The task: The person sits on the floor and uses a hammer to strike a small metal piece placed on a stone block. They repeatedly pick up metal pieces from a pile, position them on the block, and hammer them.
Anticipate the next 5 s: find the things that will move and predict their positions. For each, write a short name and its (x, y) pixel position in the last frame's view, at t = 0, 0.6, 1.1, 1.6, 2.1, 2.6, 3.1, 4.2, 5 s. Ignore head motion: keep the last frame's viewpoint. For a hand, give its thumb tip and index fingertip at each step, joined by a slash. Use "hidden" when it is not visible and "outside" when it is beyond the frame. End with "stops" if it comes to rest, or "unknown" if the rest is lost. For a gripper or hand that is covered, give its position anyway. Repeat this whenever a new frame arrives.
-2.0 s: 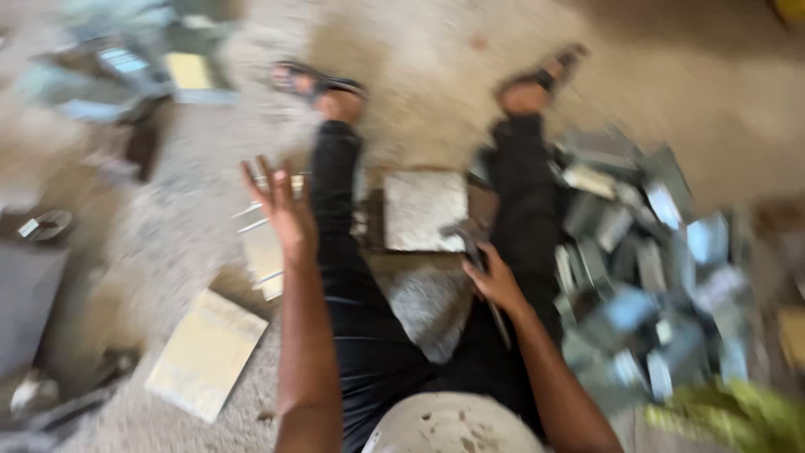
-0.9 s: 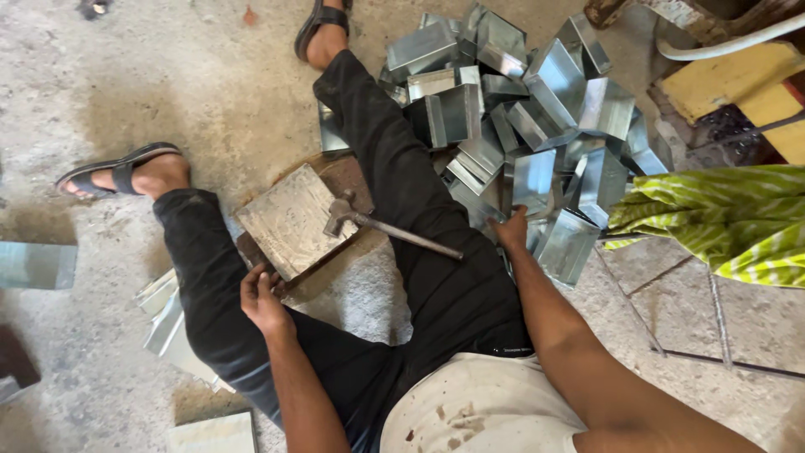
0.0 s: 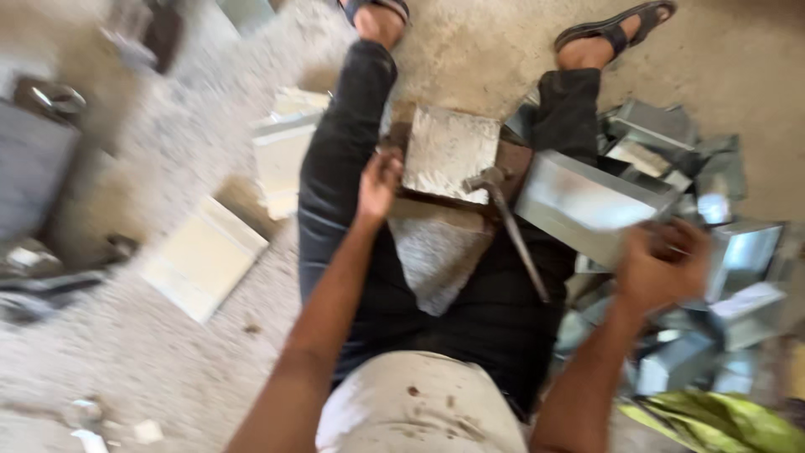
ball-peen hammer: (507, 216) (527, 200) (508, 232) (510, 172) (521, 217) (535, 171) (536, 186) (521, 213) (549, 142)
folded sheet metal box: (591, 211) (435, 165) (428, 173) (440, 163) (446, 152) (442, 154) (443, 152) (467, 164) (522, 140)
left hand: (397, 162)/(396, 154) (425, 171)/(438, 134) (451, 148)/(472, 133) (455, 140)/(485, 131) (467, 150)/(475, 135) (470, 143)/(470, 134) (468, 143)/(469, 140) (490, 155)/(496, 148) (487, 147)/(484, 117)
right hand: (645, 229)/(671, 224) (518, 188)/(540, 176) (504, 217)/(515, 195) (499, 174)/(519, 140) (511, 210)/(532, 185) (544, 162)/(556, 134) (533, 183)/(553, 156) (515, 214)/(538, 195) (495, 172)/(520, 125)

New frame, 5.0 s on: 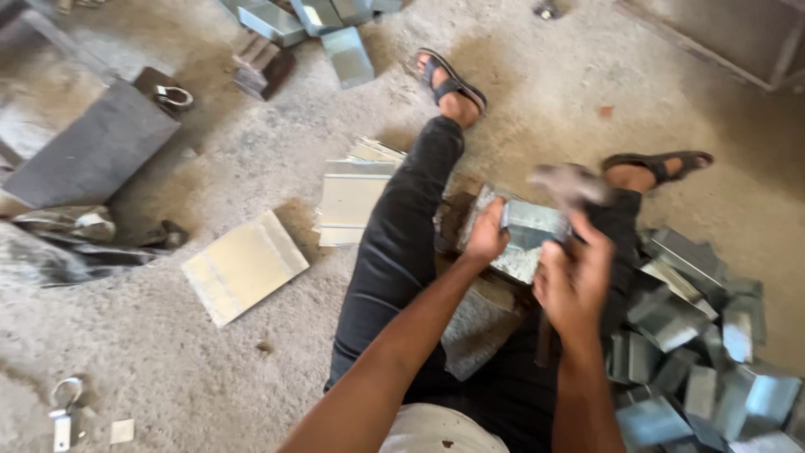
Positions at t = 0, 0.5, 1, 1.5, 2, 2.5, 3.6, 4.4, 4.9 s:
ball-peen hammer: (562, 233) (535, 230) (578, 243) (575, 248) (567, 258) (581, 224) (663, 256) (576, 274) (530, 296)
folded sheet metal box: (533, 226) (528, 220) (499, 220) (478, 228) (479, 229) (525, 216) (506, 223) (471, 235) (476, 232)
left hand: (502, 226)/(505, 201) (496, 221)/(500, 203) (504, 213)/(513, 201) (507, 216)/(507, 215) (502, 217)/(503, 215) (489, 222)/(496, 200) (476, 221)/(484, 201) (459, 221)/(452, 195) (473, 219)/(489, 182)
right hand: (544, 245)/(570, 212) (527, 236)/(538, 206) (573, 242)/(591, 218) (566, 247)/(584, 227) (557, 251)/(575, 233) (566, 245)/(595, 218) (641, 270)/(677, 252) (571, 271)/(584, 254) (523, 283)/(540, 274)

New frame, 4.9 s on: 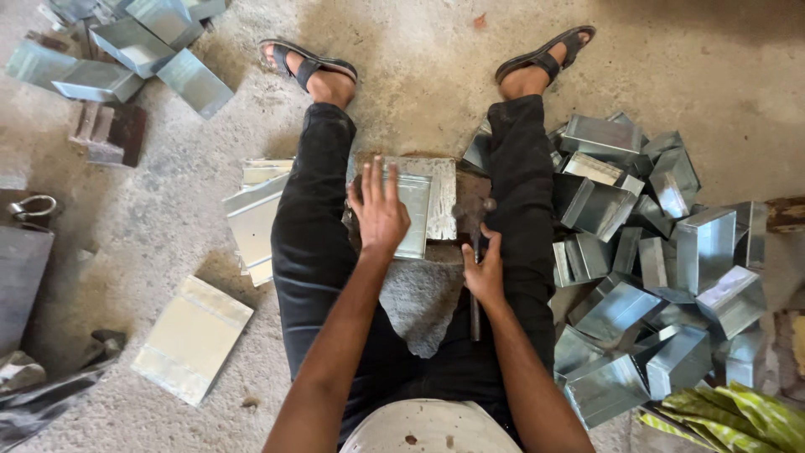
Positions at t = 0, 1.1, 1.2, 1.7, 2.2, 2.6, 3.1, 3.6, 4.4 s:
ball-peen hammer: (478, 252) (462, 212) (462, 226) (467, 262) (472, 257) (465, 222) (530, 216) (497, 194) (448, 206)
folded sheet metal box: (400, 214) (403, 216) (404, 217) (399, 207) (401, 233) (402, 232) (389, 200) (384, 202) (425, 180)
left hand: (394, 201)/(390, 161) (416, 206)/(409, 163) (417, 208)/(410, 165) (414, 214)/(437, 182) (402, 214)/(421, 187) (403, 211)/(421, 186) (414, 188)/(412, 185) (412, 190)/(409, 190) (400, 205)/(389, 179)
right hand: (466, 242)/(480, 225) (455, 214)/(458, 188) (454, 236)/(458, 211) (460, 258)/(471, 240) (463, 258)/(477, 236) (456, 229)/(467, 204) (517, 236)/(542, 207) (484, 212)/(498, 181) (441, 243)/(467, 188)

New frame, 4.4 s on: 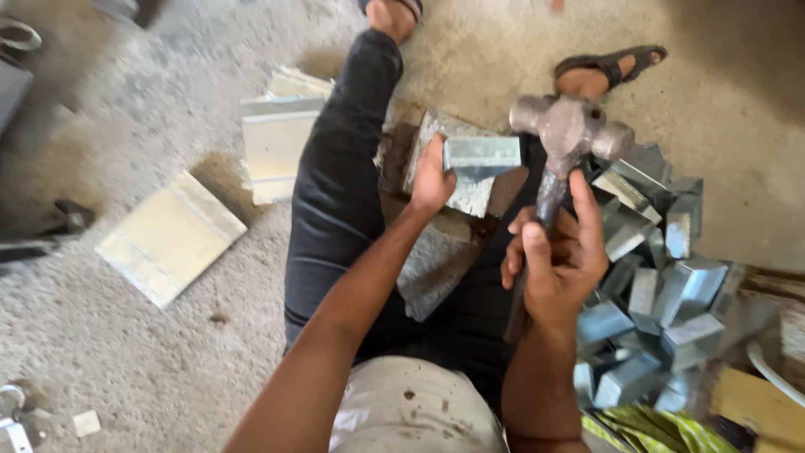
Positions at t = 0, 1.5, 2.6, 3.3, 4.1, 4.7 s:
ball-peen hammer: (550, 189) (487, 214) (505, 219) (491, 244) (506, 245) (511, 236)
folded sheet metal box: (482, 157) (488, 154) (470, 146) (459, 147) (441, 167) (432, 166)
left hand: (448, 173)/(447, 144) (461, 163)/(453, 143) (451, 157)/(450, 110) (435, 158)/(432, 123) (447, 201)/(440, 189) (463, 196)/(444, 192)
right hand: (531, 224)/(576, 177) (481, 234)/(497, 196) (488, 236)/(505, 211) (485, 246)/(504, 229) (493, 247)/(520, 231) (494, 253)/(522, 234)

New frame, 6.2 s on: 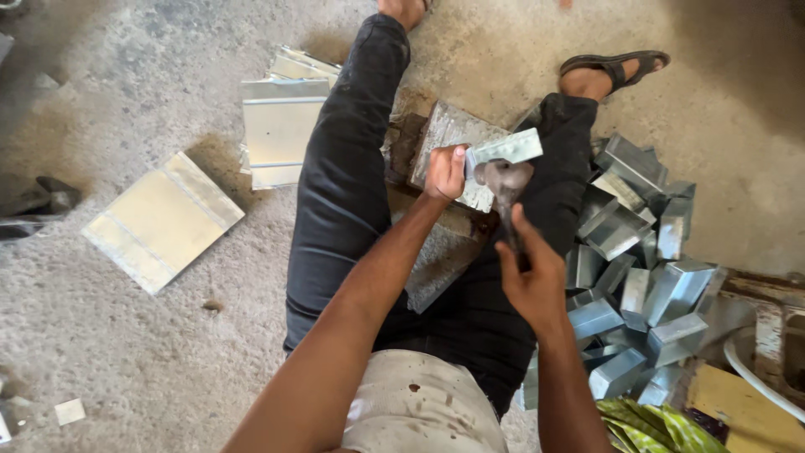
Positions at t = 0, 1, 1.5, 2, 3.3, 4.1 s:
ball-peen hammer: (509, 216) (506, 209) (492, 232) (556, 211) (485, 218) (484, 216)
folded sheet metal box: (503, 151) (499, 152) (435, 170) (442, 180) (430, 177) (433, 175)
left hand: (462, 147)/(470, 156) (459, 147)/(459, 161) (469, 180)/(462, 165) (420, 157)/(429, 129) (372, 128)/(390, 136) (403, 147)/(398, 143)
right hand: (512, 248)/(529, 221) (495, 237)/(520, 201) (482, 246)/(505, 222) (539, 240)/(564, 219) (475, 227)/(496, 211) (472, 223)/(498, 207)

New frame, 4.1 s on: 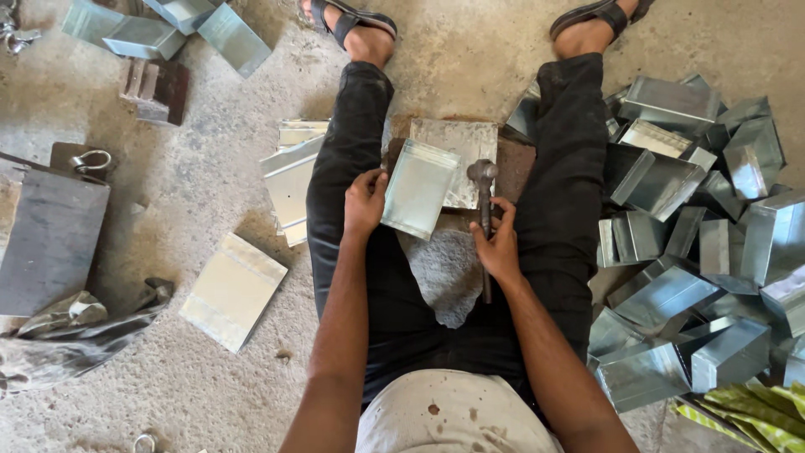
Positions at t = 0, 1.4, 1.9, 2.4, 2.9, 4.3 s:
ball-peen hammer: (484, 211) (487, 217) (492, 201) (494, 221) (508, 188) (510, 184)
folded sheet metal box: (419, 189) (430, 149) (427, 152) (432, 168) (430, 182) (425, 174)
left hand: (383, 173)/(381, 170) (403, 143)/(399, 126) (402, 142)/(398, 114) (405, 154)/(406, 130) (406, 174)/(415, 134) (400, 159)/(405, 131)
right hand: (474, 223)/(495, 199) (474, 230)/(493, 197) (488, 230)/(502, 195) (486, 239)/(505, 208) (501, 212)/(523, 185) (504, 217)/(516, 198)

